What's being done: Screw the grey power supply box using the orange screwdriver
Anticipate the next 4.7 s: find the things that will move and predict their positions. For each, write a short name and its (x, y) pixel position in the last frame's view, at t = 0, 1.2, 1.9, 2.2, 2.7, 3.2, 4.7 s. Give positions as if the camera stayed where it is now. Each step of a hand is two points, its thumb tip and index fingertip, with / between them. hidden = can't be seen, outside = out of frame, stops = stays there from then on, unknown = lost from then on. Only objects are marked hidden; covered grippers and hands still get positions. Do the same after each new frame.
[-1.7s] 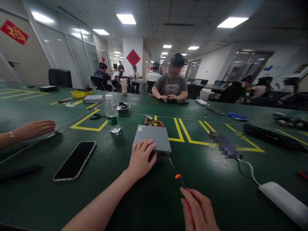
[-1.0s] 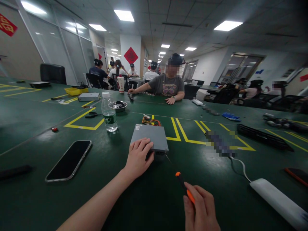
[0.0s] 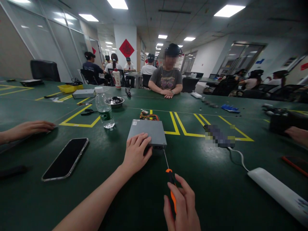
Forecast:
orange and black screwdriver: (171, 179) (179, 175) (175, 177) (176, 177) (169, 180) (168, 175) (160, 180)
right hand: (168, 197)/(167, 182) (179, 193)/(180, 179) (177, 196)/(175, 181) (177, 193)/(177, 180) (172, 197)/(174, 184) (171, 188)/(171, 177) (161, 176)/(156, 180)

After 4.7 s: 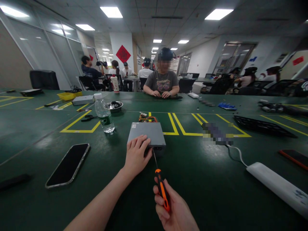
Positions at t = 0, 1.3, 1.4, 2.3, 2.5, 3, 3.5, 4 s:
right hand: (161, 177)/(156, 180) (160, 173)/(155, 179) (160, 173)/(153, 177) (162, 170)/(155, 176) (161, 169)/(158, 175) (158, 173)/(157, 176) (157, 172)/(155, 178) (155, 173)/(155, 179)

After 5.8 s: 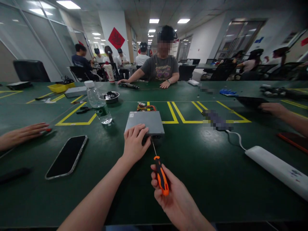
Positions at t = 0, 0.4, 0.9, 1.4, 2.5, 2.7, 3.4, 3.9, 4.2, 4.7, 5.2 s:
orange and black screwdriver: (159, 166) (158, 167) (153, 168) (156, 167) (157, 167) (157, 166) (157, 167) (155, 167) (157, 166) (163, 168) (173, 167)
right hand: (161, 165)/(154, 166) (159, 167)/(155, 167) (156, 169)/(150, 168) (158, 168)/(153, 170) (160, 167)/(152, 168) (159, 167)/(155, 169) (159, 166)/(152, 167) (158, 166)/(150, 167) (159, 167)/(155, 167) (166, 166)/(159, 169) (176, 166)/(171, 170)

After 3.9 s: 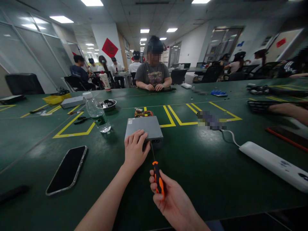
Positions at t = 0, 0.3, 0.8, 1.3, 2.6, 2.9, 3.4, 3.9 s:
orange and black screwdriver: (157, 171) (158, 170) (164, 171) (174, 169) (174, 166) (174, 167) (175, 166) (178, 164)
right hand: (160, 170)/(152, 172) (160, 170)/(157, 171) (167, 168)/(161, 172) (176, 168)/(172, 172) (175, 181)/(178, 164) (174, 182)/(174, 170) (178, 181)/(181, 165) (183, 179)/(180, 165)

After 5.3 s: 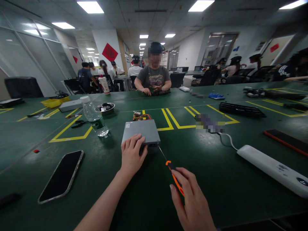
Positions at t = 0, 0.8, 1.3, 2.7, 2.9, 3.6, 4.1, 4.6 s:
orange and black screwdriver: (171, 170) (173, 169) (172, 170) (168, 171) (173, 173) (162, 171) (163, 170) (158, 175)
right hand: (175, 185)/(172, 171) (176, 184)/(173, 171) (172, 186)/(172, 171) (174, 184)/(169, 173) (177, 187)/(173, 176) (168, 182)/(163, 172) (170, 181)/(164, 172) (163, 180)/(161, 171)

